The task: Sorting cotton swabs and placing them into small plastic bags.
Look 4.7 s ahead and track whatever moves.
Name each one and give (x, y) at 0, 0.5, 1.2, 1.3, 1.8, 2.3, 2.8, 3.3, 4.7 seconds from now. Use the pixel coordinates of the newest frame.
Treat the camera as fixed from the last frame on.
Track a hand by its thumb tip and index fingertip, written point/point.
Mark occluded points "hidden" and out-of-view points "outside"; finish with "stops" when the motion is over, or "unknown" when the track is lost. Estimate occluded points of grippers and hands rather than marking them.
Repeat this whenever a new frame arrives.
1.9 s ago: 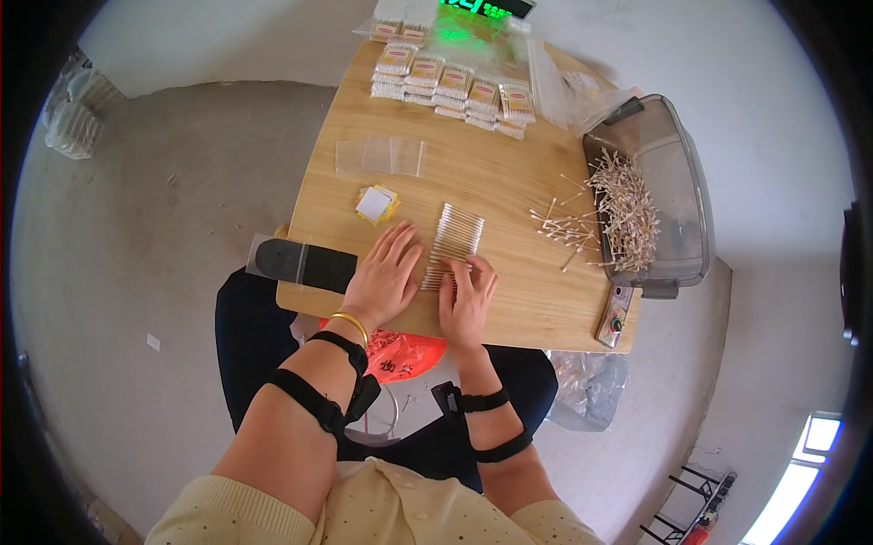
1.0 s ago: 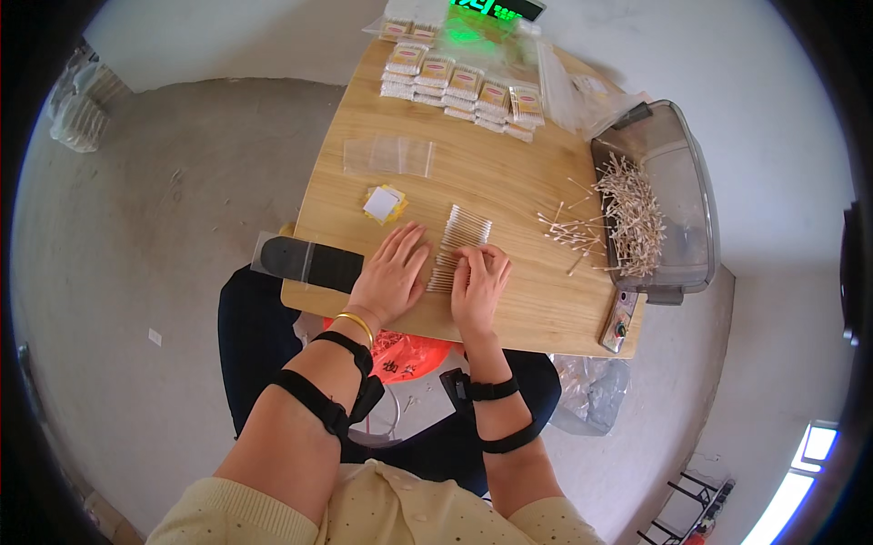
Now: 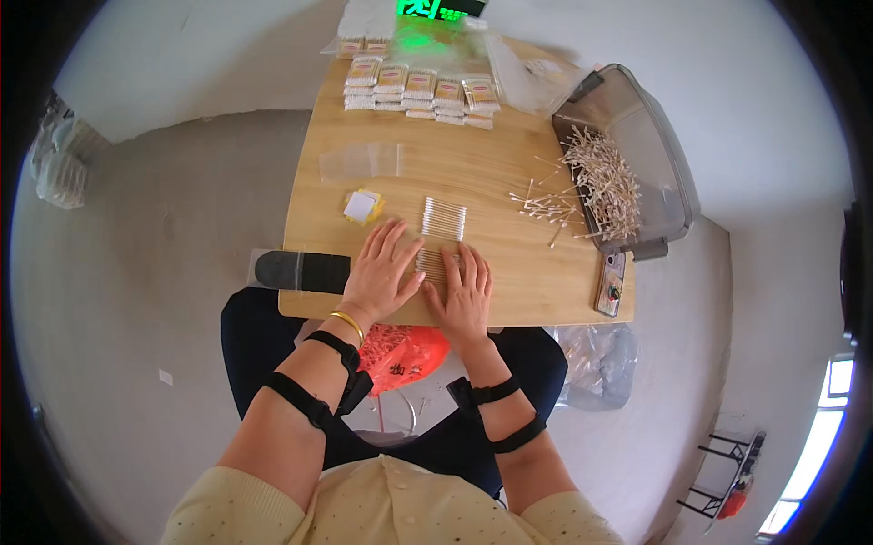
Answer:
bunch of cotton swabs: (435, 267) (431, 270) (423, 268) (423, 267) hidden hidden hidden (419, 270) (345, 268)
small yellow and white label card: (359, 206) (359, 206) (359, 206) (359, 206) (356, 200) (342, 197) (375, 228) (416, 265) (346, 267)
left hand: (421, 272)/(418, 237) (420, 283)/(406, 236) (425, 288)/(401, 236) (414, 281)/(394, 231) (358, 215)/(338, 208) (337, 194)/(329, 197) (406, 258)/(409, 255) (408, 278)/(413, 271) (302, 270)/(290, 269)
right hand: (426, 284)/(448, 249) (424, 290)/(454, 249) (409, 287)/(439, 248) (404, 287)/(438, 246) unknown

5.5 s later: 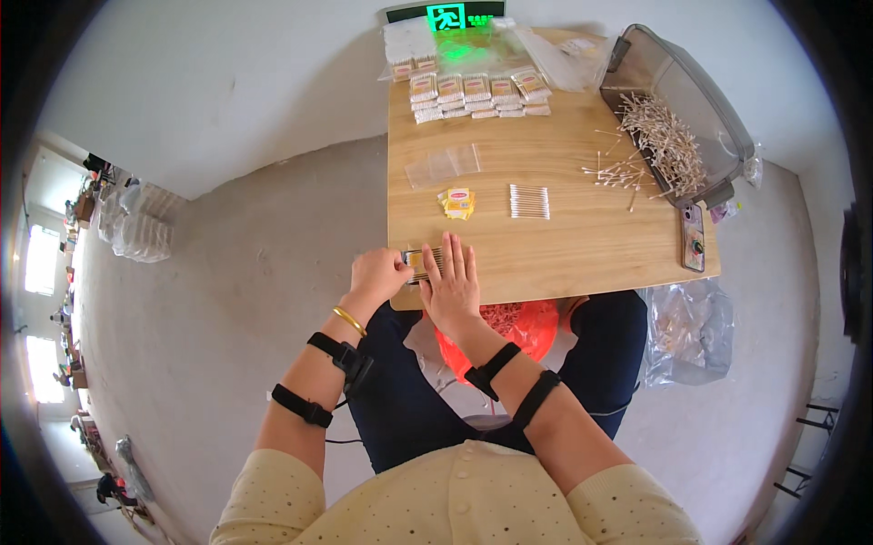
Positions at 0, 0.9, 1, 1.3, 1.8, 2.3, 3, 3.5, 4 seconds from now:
bunch of cotton swabs: hidden (413, 265) (413, 265) (403, 267) (394, 268) stops
small yellow and white label card: hidden (413, 263) (413, 263) (403, 267) (393, 268) stops
small clear plastic bag: (405, 266) (385, 269) stops
left hand: (409, 270)/(398, 275) (387, 258)/(375, 259) (394, 259)/(385, 262) (391, 254)/(390, 262) (379, 251)/(375, 259) (499, 256)/(488, 228) (515, 241)/(511, 212) stops

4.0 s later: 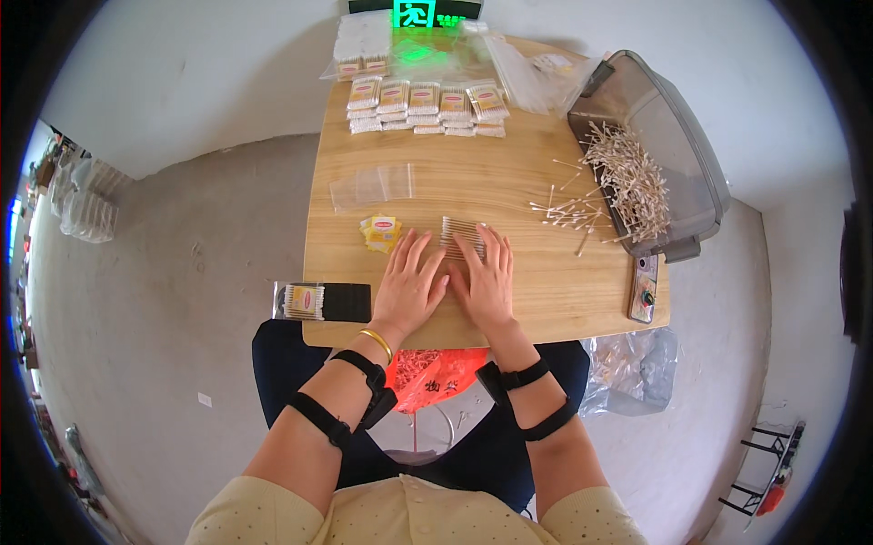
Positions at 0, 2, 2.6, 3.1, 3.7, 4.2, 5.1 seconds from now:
bunch of cotton swabs: (462, 238) (460, 243) (458, 247) (459, 246) (456, 247) (453, 247) (386, 285)
left hand: (444, 277)/(442, 248) (444, 279)/(433, 243) (450, 278)/(430, 232) (449, 277)/(429, 231) (450, 276)/(425, 225) (462, 269)/(435, 219) (289, 297)/(268, 272)
right hand: (452, 268)/(459, 235) (472, 236)/(467, 223) (448, 264)/(463, 225) (445, 264)/(461, 223) (452, 267)/(480, 224) (442, 267)/(468, 226) (377, 303)/(393, 257)

